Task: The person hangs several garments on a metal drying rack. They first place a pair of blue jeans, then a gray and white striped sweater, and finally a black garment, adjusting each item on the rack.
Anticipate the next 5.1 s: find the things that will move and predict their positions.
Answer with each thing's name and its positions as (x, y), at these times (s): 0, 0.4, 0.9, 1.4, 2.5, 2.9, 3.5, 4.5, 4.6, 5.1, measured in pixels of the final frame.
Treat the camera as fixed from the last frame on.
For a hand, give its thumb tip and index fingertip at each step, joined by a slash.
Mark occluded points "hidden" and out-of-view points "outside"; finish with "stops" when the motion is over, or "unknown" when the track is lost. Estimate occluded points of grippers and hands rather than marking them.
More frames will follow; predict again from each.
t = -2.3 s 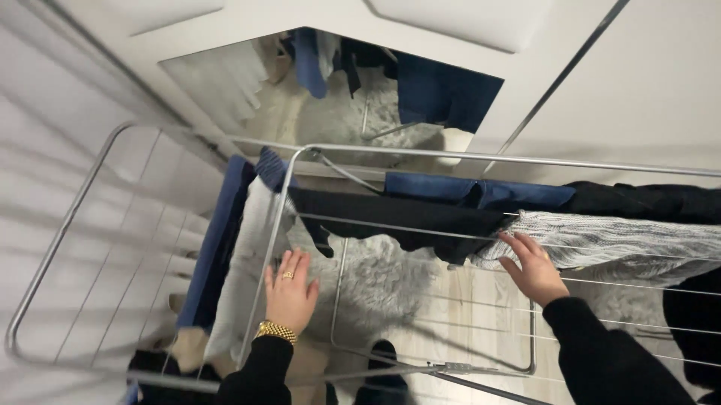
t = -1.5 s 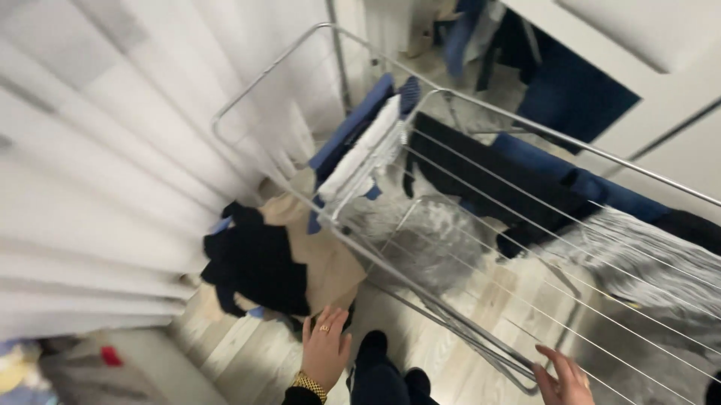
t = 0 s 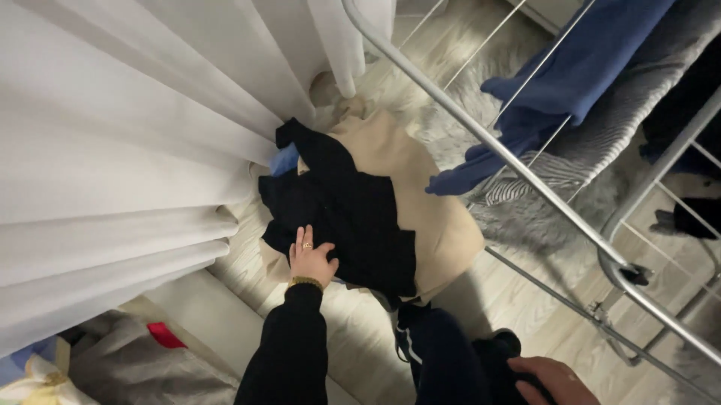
black garment: (340, 219) (340, 221) (346, 247) (416, 315) outside outside outside outside outside outside
left hand: (335, 262)/(333, 249) (340, 271)/(330, 259) (375, 321)/(373, 304) outside outside/(577, 375) outside unknown
right hand: (521, 384)/(513, 360) (511, 386)/(503, 364) outside outside/(537, 404) outside outside outside outside outside outside

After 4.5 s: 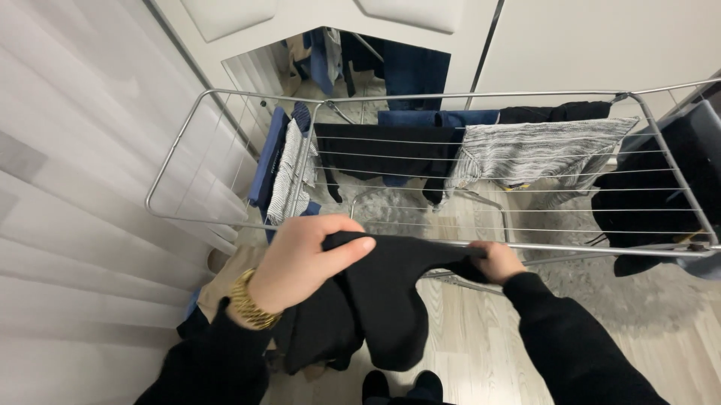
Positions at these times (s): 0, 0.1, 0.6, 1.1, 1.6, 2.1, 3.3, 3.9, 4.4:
black garment: (372, 295) (363, 293) (378, 279) (383, 268) (417, 260) (427, 273) (386, 256) (381, 253) (372, 245)
left hand: (368, 239)/(369, 236) (356, 240)/(355, 236) (304, 261)/(299, 257) (302, 289)/(292, 285) (320, 344)/(307, 344) (421, 255)/(408, 220) (359, 184)/(362, 188) (303, 185)/(306, 205) (247, 175)/(255, 187)
right hand: (473, 259)/(466, 248) (485, 262)/(479, 248) (533, 233)/(535, 228) (542, 177)/(543, 174) (469, 183)/(467, 184) (405, 229)/(400, 217) (453, 248)/(454, 244) (494, 247)/(499, 247) (533, 244)/(533, 238)

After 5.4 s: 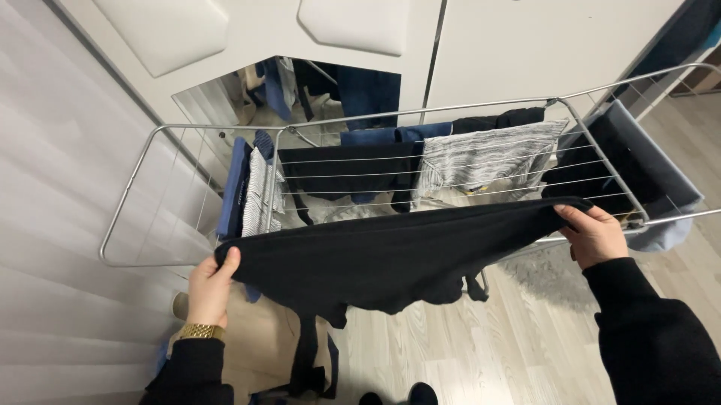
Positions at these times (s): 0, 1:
black garment: (389, 261) (373, 268)
left hand: (236, 249)/(241, 255) (203, 237)/(213, 237)

